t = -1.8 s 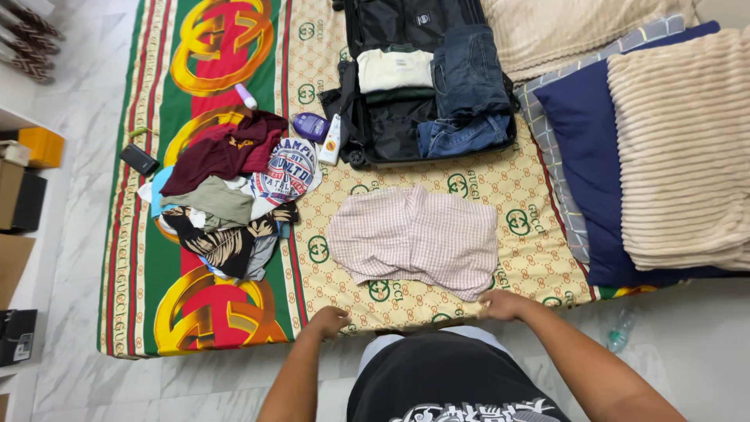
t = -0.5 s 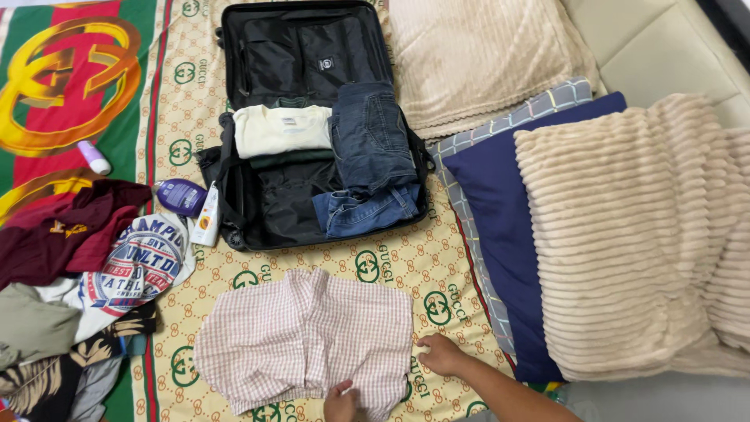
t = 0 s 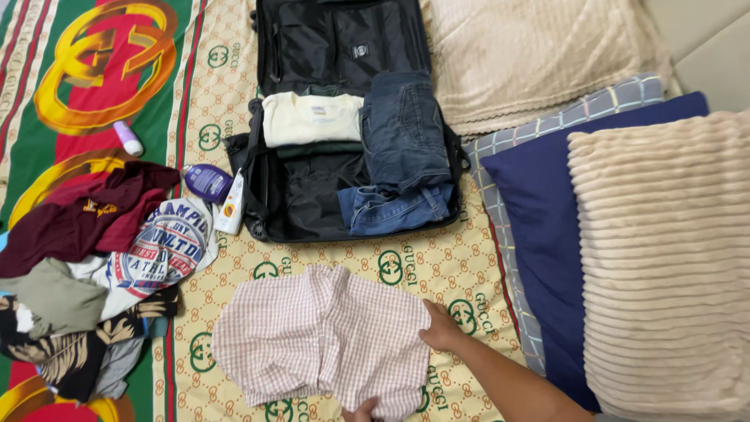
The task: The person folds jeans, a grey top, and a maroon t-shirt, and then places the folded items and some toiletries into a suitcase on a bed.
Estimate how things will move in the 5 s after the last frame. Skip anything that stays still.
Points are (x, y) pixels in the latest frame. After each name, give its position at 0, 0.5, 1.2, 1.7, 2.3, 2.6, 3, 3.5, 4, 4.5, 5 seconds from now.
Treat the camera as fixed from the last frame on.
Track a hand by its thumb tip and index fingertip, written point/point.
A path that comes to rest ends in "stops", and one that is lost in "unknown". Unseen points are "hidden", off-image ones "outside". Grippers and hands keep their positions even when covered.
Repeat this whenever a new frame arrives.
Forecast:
pink checked shorts: (322, 340) (366, 332) (381, 235) (323, 349) (311, 408) (305, 354) (324, 307) (328, 304) (339, 352) (336, 352) (288, 277)
left hand: (378, 384)/(359, 374) (393, 390)/(388, 378) (250, 249)/(236, 194) (233, 393)/(235, 370) outside (253, 401)/(253, 384) (250, 317)/(225, 314) (284, 362)/(270, 341) (277, 386)/(268, 385) (289, 338)/(286, 336) (250, 319)/(246, 313)
right hand: (417, 329)/(425, 293) (486, 313)/(483, 314) (569, 239)/(553, 232) outside/(434, 387) outside (391, 391)/(395, 382) (383, 284)/(402, 254) (387, 332)/(388, 327) (428, 360)/(435, 351) (352, 315)/(337, 286) (370, 295)/(363, 284)

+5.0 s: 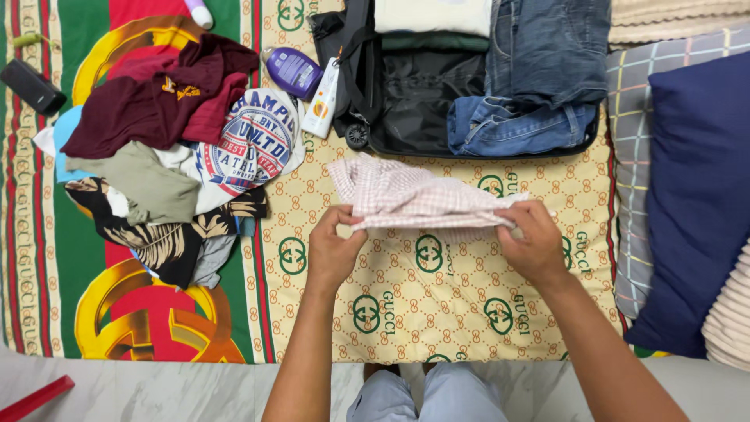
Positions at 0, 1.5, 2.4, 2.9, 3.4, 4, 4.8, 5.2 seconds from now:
pink checked shorts: (422, 199) (422, 241) (474, 227) (484, 224) (471, 227) (470, 186) (461, 184) (457, 171)
black suitcase: (471, 64) (471, 64) (471, 64) (471, 64) (471, 64) (471, 64) (471, 64) outside
left hand: (361, 232)/(358, 226) (351, 241)/(344, 247) (439, 238)/(419, 209) (458, 246)/(466, 223) (437, 302)/(458, 268) (427, 195)/(417, 192) (416, 195)/(412, 187) (404, 143)/(409, 121)
right hand: (502, 225)/(498, 213) (428, 290)/(425, 263) (408, 285)/(430, 254) (483, 277)/(505, 262) (482, 286)/(472, 260) (470, 218)/(477, 197) (493, 189)/(506, 176) (486, 161)/(486, 145)

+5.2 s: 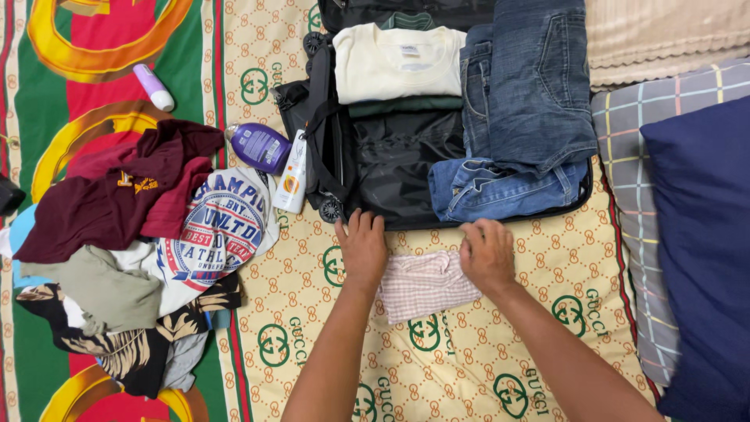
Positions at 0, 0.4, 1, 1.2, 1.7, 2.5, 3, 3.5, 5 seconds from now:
pink checked shorts: (427, 285) (427, 285) (427, 285) (427, 285) (425, 355) (412, 380) (414, 376) (425, 238) (407, 30)
black suitcase: (451, 105) (448, 97) (441, 91) (441, 113) (453, 166) (453, 166) (453, 166) (453, 166) (455, 85)
left hand: (376, 231)/(379, 209) (376, 227)/(381, 221) (380, 284)/(382, 271) (404, 345)/(360, 310) (401, 389)/(413, 355) (389, 377)/(394, 368) (389, 358)/(393, 346) (380, 222)/(395, 205) (354, 65)/(350, 51)
right hand: (464, 242)/(461, 227) (478, 226)/(474, 215) (489, 286)/(480, 272) (480, 312)/(472, 295) (476, 379)/(463, 333) (455, 415)/(438, 376) (444, 345)/(454, 315) (462, 245)/(445, 222) (426, 58)/(418, 42)

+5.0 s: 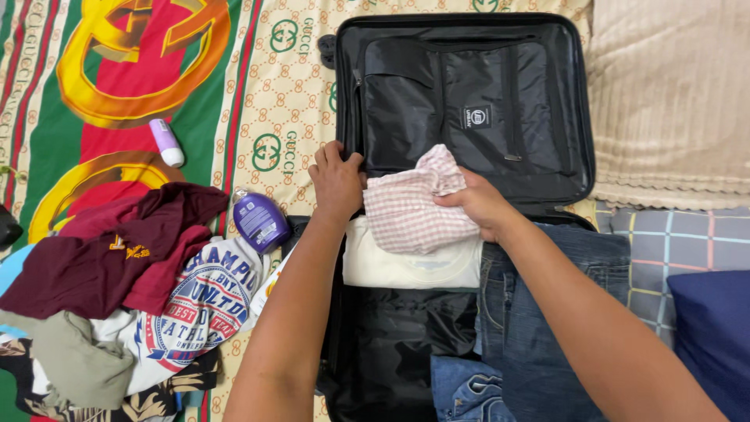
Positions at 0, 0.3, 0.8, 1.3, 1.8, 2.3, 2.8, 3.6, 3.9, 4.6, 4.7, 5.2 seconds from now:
pink checked shorts: (416, 207) (394, 213) (376, 252) (323, 297) (295, 318) (232, 347) (185, 370) (231, 250) (305, 231) hidden hidden hidden
black suitcase: (466, 217) (465, 220) (447, 249) (444, 260) (442, 276) (426, 283) (426, 283) (430, 273) (433, 274) (438, 308) (438, 308) (439, 327)
left hand: (361, 178)/(359, 163) (362, 201)/(356, 183) (358, 282)/(347, 274) (306, 214)/(308, 193) (305, 183)/(304, 179) (363, 295)/(348, 260) (369, 317)/(330, 259) (318, 232)/(274, 216) (358, 218)/(340, 202) (344, 409)/(324, 397) outside/(337, 414) outside/(357, 406)
right hand: (438, 200)/(432, 174) (422, 215)/(415, 193) (414, 284)/(394, 267) (379, 278)/(342, 247) (363, 293)/(352, 272) (369, 300)/(350, 278) (366, 304)/(329, 288) (353, 247)/(363, 230) (354, 256)/(361, 236) (454, 367)/(449, 358) (461, 412)/(457, 404) outside

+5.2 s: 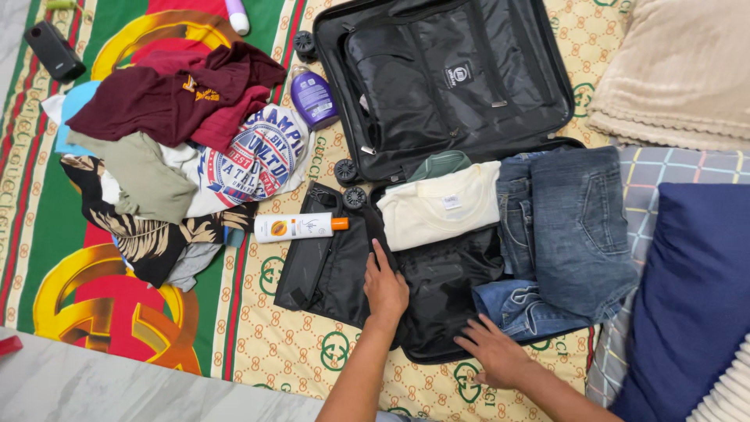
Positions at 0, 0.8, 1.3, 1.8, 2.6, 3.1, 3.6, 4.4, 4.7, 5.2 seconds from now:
black suitcase: (463, 173) (480, 182) (460, 160) (463, 142) (473, 169) (492, 167) (492, 183) stops
grey-green top: (143, 176) (143, 176) (143, 176) (143, 176) (143, 176) (143, 176) (155, 190) (325, 383) outside outside
left hand: (399, 275)/(372, 241) (382, 230)/(363, 191) (322, 305)/(299, 291) (204, 239)/(205, 233) (362, 289)/(350, 255) (346, 248)/(322, 219) (193, 246)/(184, 235) outside outside outside
right hand: (472, 372)/(454, 336) (432, 331)/(415, 315) (366, 336)/(359, 330) (376, 302)/(377, 292) (442, 309)/(440, 293) (435, 277)/(438, 259) (381, 305)/(378, 290) (320, 403)/(309, 377) outside outside

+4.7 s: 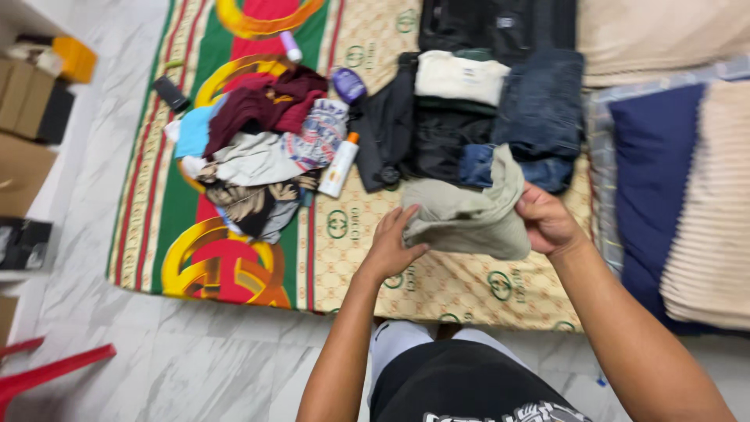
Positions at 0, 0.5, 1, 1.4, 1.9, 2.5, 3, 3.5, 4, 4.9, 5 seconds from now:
grey-green top: (469, 217) (542, 246) (514, 249) (454, 284) (425, 295) (430, 232) (425, 249) (422, 234) (423, 225) stops
left hand: (419, 244)/(411, 206) (460, 214)/(474, 200) (439, 255)/(417, 232) (359, 289)/(359, 276) (325, 252)/(330, 238) (328, 270)/(337, 263) (365, 319)/(372, 313) (352, 254)/(346, 240) (350, 257)/(344, 249) (358, 271)/(343, 262) (355, 273)/(345, 264)
right hand: (516, 203)/(491, 184) (623, 260)/(625, 249) (601, 236)/(614, 229) (557, 267)/(554, 253) (549, 271)/(540, 263) (548, 266)/(546, 267) (508, 323)/(502, 313) (499, 263)/(502, 248) (501, 256)/(506, 256) stops

